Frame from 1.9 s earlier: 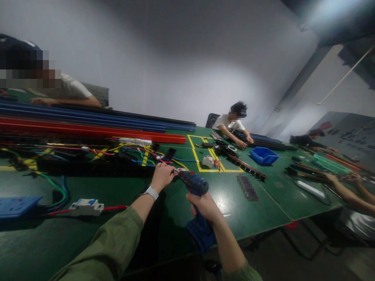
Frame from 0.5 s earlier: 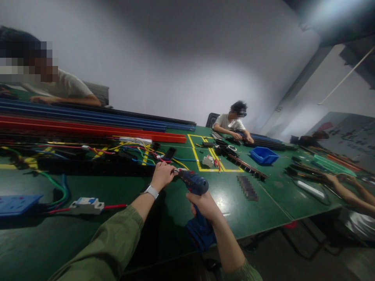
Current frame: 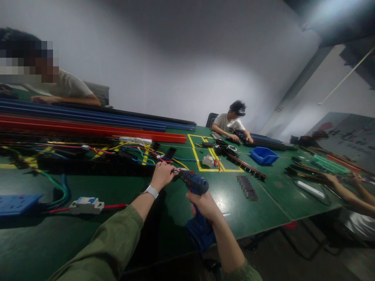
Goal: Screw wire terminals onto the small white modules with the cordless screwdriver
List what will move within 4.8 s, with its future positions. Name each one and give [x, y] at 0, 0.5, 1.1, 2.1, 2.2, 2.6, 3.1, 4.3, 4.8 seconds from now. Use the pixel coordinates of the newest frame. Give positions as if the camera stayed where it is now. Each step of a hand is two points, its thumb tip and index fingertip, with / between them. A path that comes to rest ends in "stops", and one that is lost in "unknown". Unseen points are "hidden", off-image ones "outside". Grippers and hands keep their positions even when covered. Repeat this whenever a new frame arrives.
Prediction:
blue cordless screwdriver: [199, 207] [198, 206] [198, 207] [198, 206] [199, 207] [208, 210] [228, 182] stops
right hand: [187, 195]/[186, 187] [187, 195]/[186, 189] [187, 195]/[187, 191] [188, 195]/[187, 190] [187, 195]/[187, 190] [200, 194]/[199, 195] [223, 173]/[225, 173] unknown

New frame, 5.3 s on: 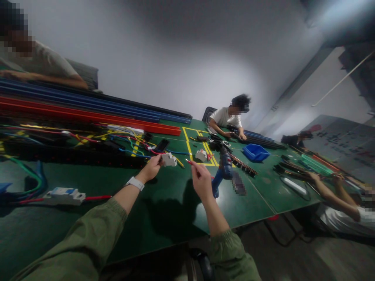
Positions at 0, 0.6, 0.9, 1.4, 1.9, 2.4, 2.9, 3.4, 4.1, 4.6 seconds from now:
blue cordless screwdriver: [220, 174] [220, 174] [220, 174] [220, 174] [220, 174] [220, 174] [220, 174] [218, 176] [216, 180] [214, 182]
short red wire: [189, 161] [180, 162] [180, 162] [180, 163] [180, 167] [181, 167] [182, 168] stops
left hand: [165, 161]/[168, 157] [165, 161]/[168, 159] [165, 161]/[168, 159] [164, 162]/[167, 160] [167, 167]/[168, 164] [167, 167]/[165, 164] [167, 167]/[166, 164] [170, 166]/[168, 162] [175, 167]/[173, 157] [178, 165]/[179, 157]
right hand: [194, 167]/[190, 161] [185, 164]/[180, 161] [184, 165]/[180, 162] [183, 165]/[179, 162] [183, 169]/[179, 167] [184, 168]/[184, 160] [222, 182]/[234, 177] unknown

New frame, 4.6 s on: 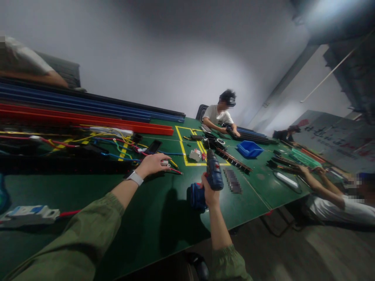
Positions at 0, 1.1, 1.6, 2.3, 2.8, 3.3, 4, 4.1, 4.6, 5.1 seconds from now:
blue cordless screwdriver: [208, 185] [207, 190] [198, 209] [189, 208] [187, 210] [186, 211] [189, 212] stops
right hand: [202, 176]/[203, 175] [200, 180]/[201, 179] [190, 196]/[189, 194] [179, 194]/[181, 191] [178, 196]/[180, 195] [178, 196]/[180, 194] [179, 196]/[180, 191] stops

